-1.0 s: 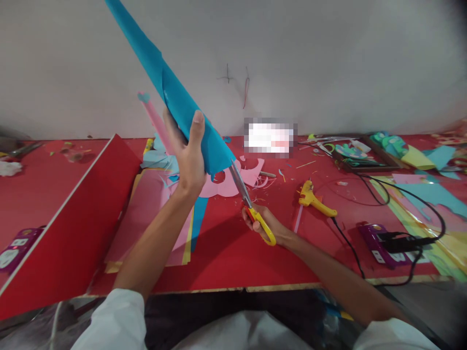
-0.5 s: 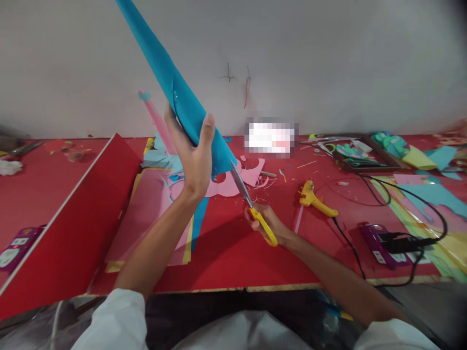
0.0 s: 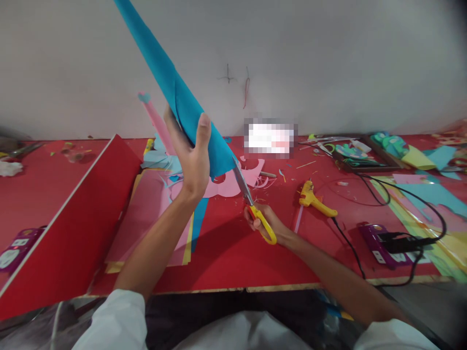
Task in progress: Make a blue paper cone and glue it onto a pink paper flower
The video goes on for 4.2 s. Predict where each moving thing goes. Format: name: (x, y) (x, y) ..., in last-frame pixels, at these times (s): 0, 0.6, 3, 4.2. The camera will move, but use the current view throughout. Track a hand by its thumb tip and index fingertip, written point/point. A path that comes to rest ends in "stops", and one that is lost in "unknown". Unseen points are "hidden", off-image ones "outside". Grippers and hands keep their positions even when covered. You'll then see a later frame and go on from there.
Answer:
blue paper cone: (171, 91) (165, 91) (284, 174) (277, 175)
scissors with red and yellow handles: (252, 207) (251, 209) (231, 220) (231, 220)
right hand: (253, 222)/(251, 222) (253, 223)/(252, 222) (305, 167)/(293, 165) (292, 171)/(283, 167)

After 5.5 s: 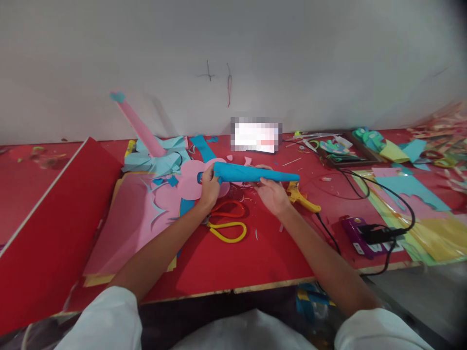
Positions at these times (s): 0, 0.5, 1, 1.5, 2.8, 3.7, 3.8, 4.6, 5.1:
blue paper cone: (255, 175) (254, 176) (253, 175) (255, 174) (251, 178) (254, 177) (253, 178) (266, 182) (262, 188)
left hand: (223, 167)/(220, 175) (218, 163)/(217, 174) (217, 163)/(218, 172) (221, 168)/(222, 170) (214, 161)/(212, 178) (218, 164)/(216, 176) (218, 165)/(216, 175) (227, 170)/(230, 173) (227, 170)/(227, 176)
right hand: (261, 179)/(263, 168) (258, 180)/(260, 171) (256, 178)/(257, 170) (259, 174)/(257, 168) (253, 180)/(252, 172) (253, 180)/(253, 171) (251, 181)/(251, 173) (250, 181)/(253, 168) (244, 185)/(249, 170)

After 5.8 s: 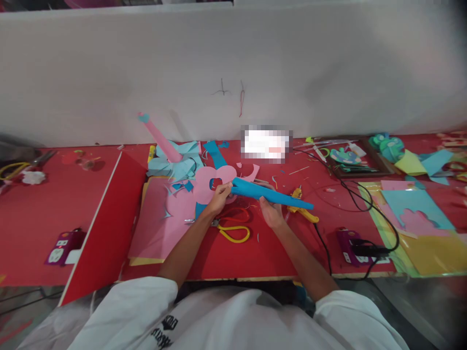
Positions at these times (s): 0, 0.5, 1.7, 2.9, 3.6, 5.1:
blue paper cone: (271, 195) (271, 198) (273, 190) (267, 187) (262, 189) (266, 187)
left hand: (232, 184)/(229, 196) (237, 187)/(230, 196) (231, 180)/(234, 190) (228, 178)/(231, 185) (228, 178)/(226, 189) (234, 181)/(227, 189)
right hand: (261, 197)/(259, 186) (257, 198)/(258, 186) (263, 192)/(266, 184) (275, 186)/(277, 180) (262, 193)/(268, 185) (271, 191)/(271, 185)

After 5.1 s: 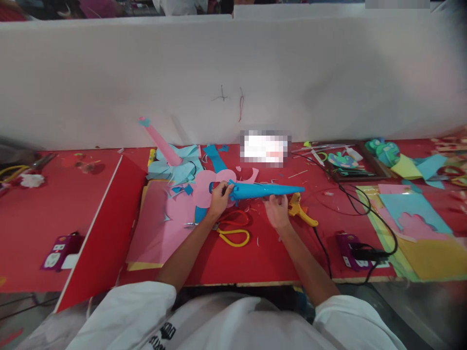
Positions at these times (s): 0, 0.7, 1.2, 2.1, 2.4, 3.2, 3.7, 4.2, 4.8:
left hand: (233, 184)/(227, 193) (226, 180)/(223, 192) (229, 183)/(230, 189) (229, 181)/(225, 192) (227, 180)/(226, 188) (231, 181)/(226, 190) (224, 179)/(224, 189) stops
right hand: (271, 195)/(271, 189) (260, 196)/(265, 187) (270, 190)/(272, 185) (261, 197)/(266, 189) (268, 194)/(272, 187) (263, 201)/(265, 193) (265, 195)/(271, 189) (261, 198)/(266, 193) (264, 195)/(271, 187)

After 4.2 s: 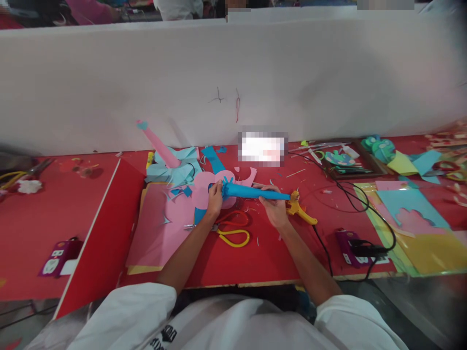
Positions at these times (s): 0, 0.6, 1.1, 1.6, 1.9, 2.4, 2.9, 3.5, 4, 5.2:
blue paper cone: (255, 193) (258, 190) (259, 192) (260, 192) (262, 190) (263, 194) (261, 195) (261, 197) (267, 192) (263, 191)
left hand: (222, 178)/(221, 191) (223, 180)/(224, 189) (225, 180)/(223, 191) (230, 183)/(224, 193) (221, 179)/(225, 188) (232, 184)/(225, 195) (232, 184)/(225, 194) (231, 183)/(225, 194) (232, 192)/(235, 181) (225, 177)/(237, 185)
right hand: (259, 197)/(265, 192) (262, 195)/(270, 186) (264, 194)/(268, 188) (262, 197)/(267, 189) (266, 194)/(270, 188) (266, 197)/(269, 191) (266, 200)/(268, 193) (268, 203)/(267, 196) (272, 192)/(276, 186) (278, 185)/(275, 186)

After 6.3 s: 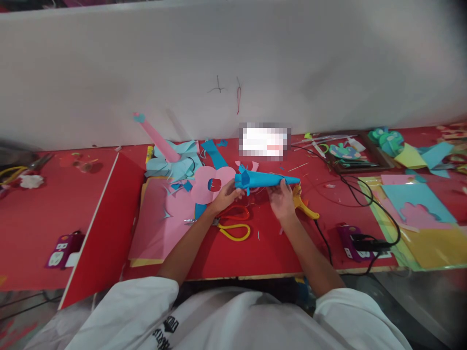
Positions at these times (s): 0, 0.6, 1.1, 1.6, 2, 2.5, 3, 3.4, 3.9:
blue paper cone: (267, 180) (267, 182) (266, 182) (267, 183) (267, 183) (265, 184) (265, 187) (237, 196) (157, 172)
left hand: (241, 188)/(243, 186) (240, 186)/(239, 189) (239, 184)/(235, 189) (228, 179)/(233, 183) (241, 186)/(233, 174) (234, 181)/(230, 185) (242, 190)/(235, 178) (237, 190)/(241, 178) (181, 174)/(151, 167)
right hand: (284, 179)/(281, 178) (278, 180)/(279, 178) (274, 183)/(276, 180) (275, 181)/(277, 179) (273, 182)/(277, 179) (269, 184)/(274, 180) (267, 189)/(274, 183) (242, 211)/(250, 191) (239, 211)/(236, 207)

